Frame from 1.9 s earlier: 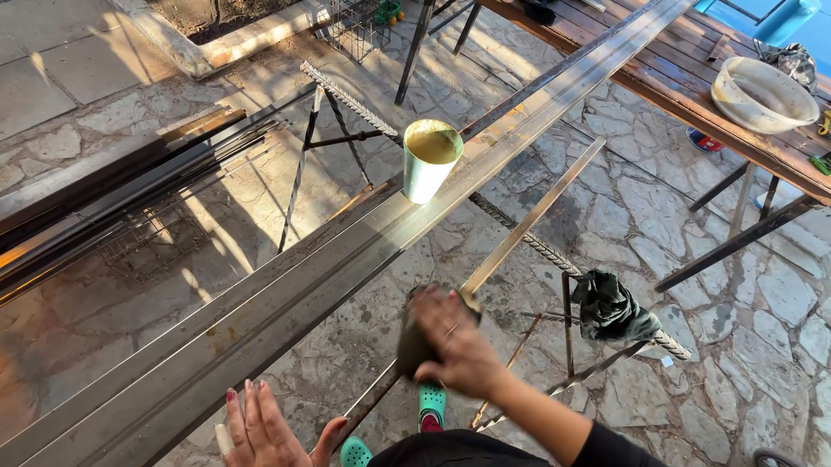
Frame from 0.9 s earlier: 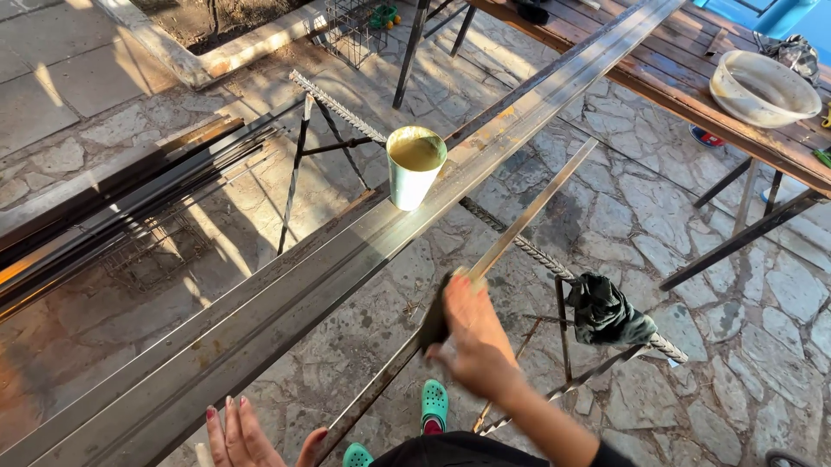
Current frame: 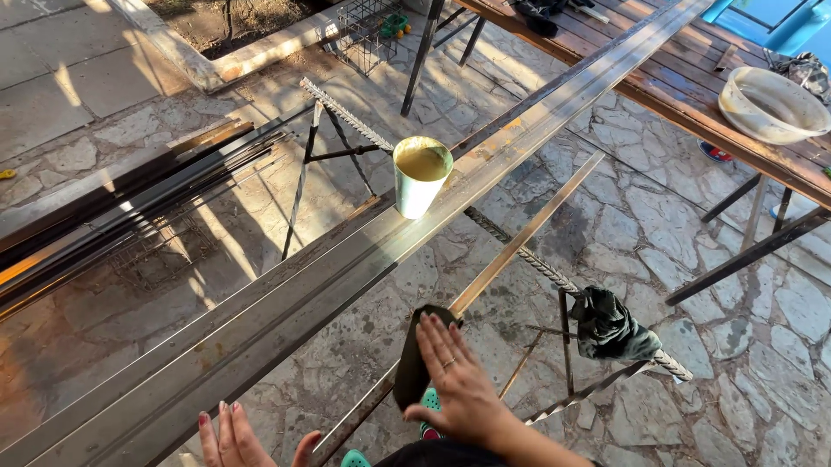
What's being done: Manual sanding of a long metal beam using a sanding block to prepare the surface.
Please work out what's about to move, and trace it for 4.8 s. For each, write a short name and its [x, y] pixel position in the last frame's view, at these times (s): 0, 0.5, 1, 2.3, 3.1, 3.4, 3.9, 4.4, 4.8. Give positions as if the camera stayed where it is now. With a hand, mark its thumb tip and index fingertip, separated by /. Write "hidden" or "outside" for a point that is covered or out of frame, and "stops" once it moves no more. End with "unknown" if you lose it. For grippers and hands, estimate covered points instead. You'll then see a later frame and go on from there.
dark sandpaper sheet: [421, 353] [394, 379] [453, 318] [455, 310] [438, 339] [407, 385] [389, 387] [411, 348] [407, 354]
left hand: [317, 431]/[235, 406] [325, 433]/[237, 407] [336, 451]/[256, 408] [324, 436]/[240, 411] [315, 435]/[226, 416] [322, 438]/[240, 408] [325, 441]/[244, 409] [330, 444]/[250, 410] [333, 434]/[254, 402]
right hand: [405, 416]/[419, 328] [377, 451]/[383, 356] [431, 353]/[463, 294] [428, 352]/[458, 287] [430, 391]/[443, 317] [396, 466]/[402, 358] [359, 458]/[379, 354] [379, 390]/[407, 319] [374, 394]/[405, 318]

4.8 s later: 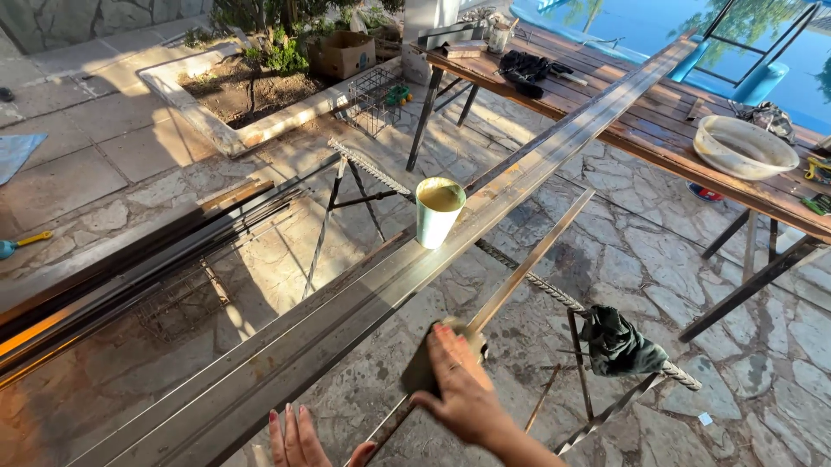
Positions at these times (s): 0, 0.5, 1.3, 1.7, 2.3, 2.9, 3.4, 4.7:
dark sandpaper sheet: [439, 357] [448, 340] [436, 364] [447, 365] [461, 329] [438, 370] [444, 365] [453, 339]
right hand: [413, 390]/[434, 327] [417, 368]/[436, 325] [397, 414]/[420, 340] [398, 403]/[422, 333] [421, 364]/[452, 307] [399, 426]/[421, 344] [420, 433]/[439, 355] [423, 385]/[439, 324]

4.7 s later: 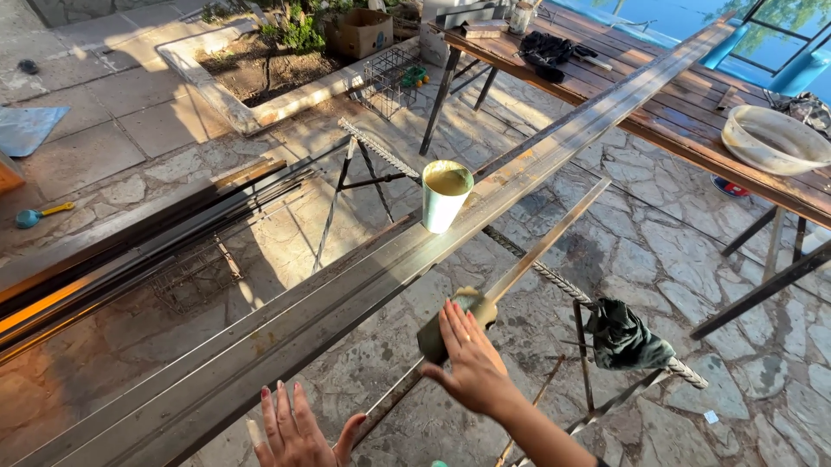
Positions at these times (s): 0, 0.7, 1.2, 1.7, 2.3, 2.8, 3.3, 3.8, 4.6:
dark sandpaper sheet: [453, 324] [441, 347] [462, 319] [463, 319] [446, 345] [469, 319] [486, 296] [487, 297] [481, 308]
right hand: [420, 368]/[441, 309] [413, 412]/[431, 337] [428, 377]/[451, 310] [413, 360]/[439, 297] [418, 420]/[433, 335] [437, 381]/[459, 312] [440, 341]/[466, 280] [436, 328]/[460, 279] [417, 344]/[439, 289]

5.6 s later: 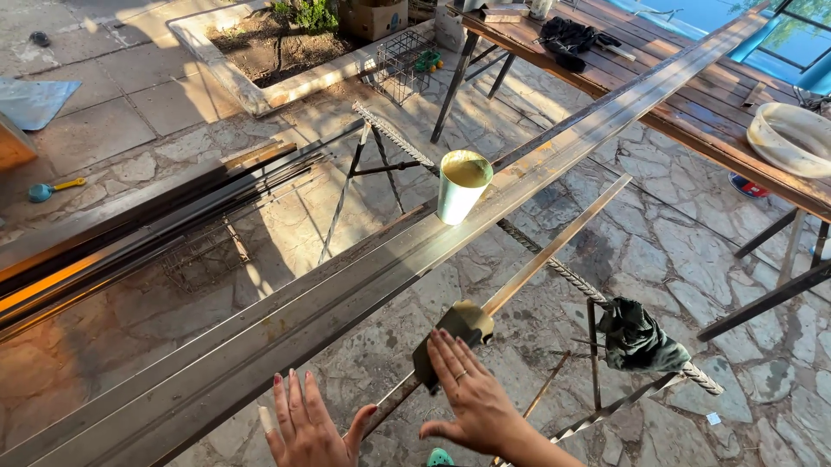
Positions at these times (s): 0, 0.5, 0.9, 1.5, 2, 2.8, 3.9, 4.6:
dark sandpaper sheet: [452, 342] [448, 334] [438, 346] [425, 370] [431, 357] [442, 343] [442, 345] [446, 354]
left hand: [375, 404]/[305, 374] [375, 406]/[306, 373] [375, 407]/[306, 373] [376, 408]/[307, 374] [378, 409]/[310, 374] [357, 404]/[310, 374] stops
right hand: [420, 435]/[430, 342] [397, 411]/[414, 324] [383, 426]/[395, 333] outside/[394, 373] [388, 447]/[399, 345] [387, 416]/[403, 328] [403, 432]/[412, 336] [420, 452]/[421, 357]

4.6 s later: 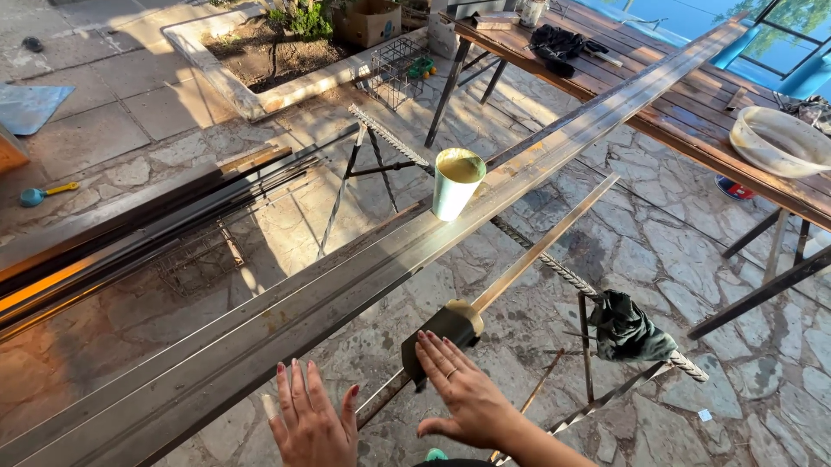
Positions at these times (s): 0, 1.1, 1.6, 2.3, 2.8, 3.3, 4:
dark sandpaper sheet: [441, 341] [456, 323] [446, 349] [478, 309] [470, 324] [498, 303] [461, 324]
right hand: [417, 434]/[417, 346] [366, 314]/[399, 292] [360, 358]/[383, 317] [400, 286]/[419, 280] [388, 318]/[407, 289] [417, 280]/[457, 255] [392, 333]/[408, 294]

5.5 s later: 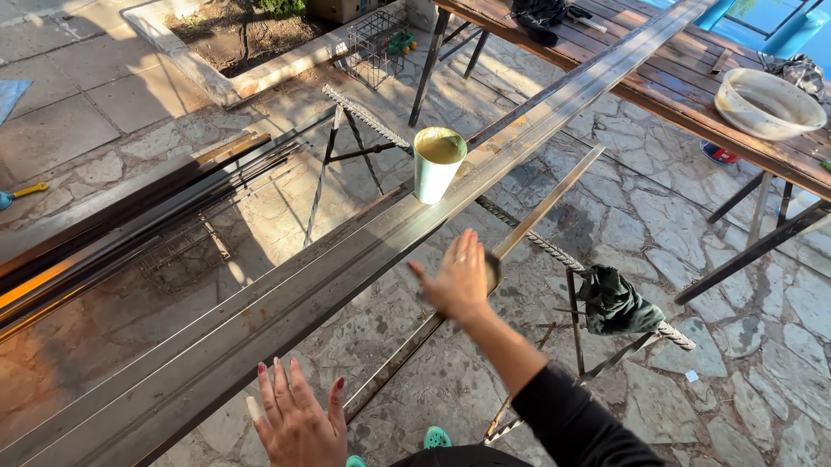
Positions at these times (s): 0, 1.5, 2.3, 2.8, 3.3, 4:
dark sandpaper sheet: [480, 274] [493, 257] [475, 266] [483, 278] [512, 257] [416, 344]
right hand: [407, 260]/[457, 234] [418, 251]/[465, 224] [436, 270]/[468, 243] [416, 275]/[433, 259] [458, 250]/[466, 235] [380, 342]/[405, 290]

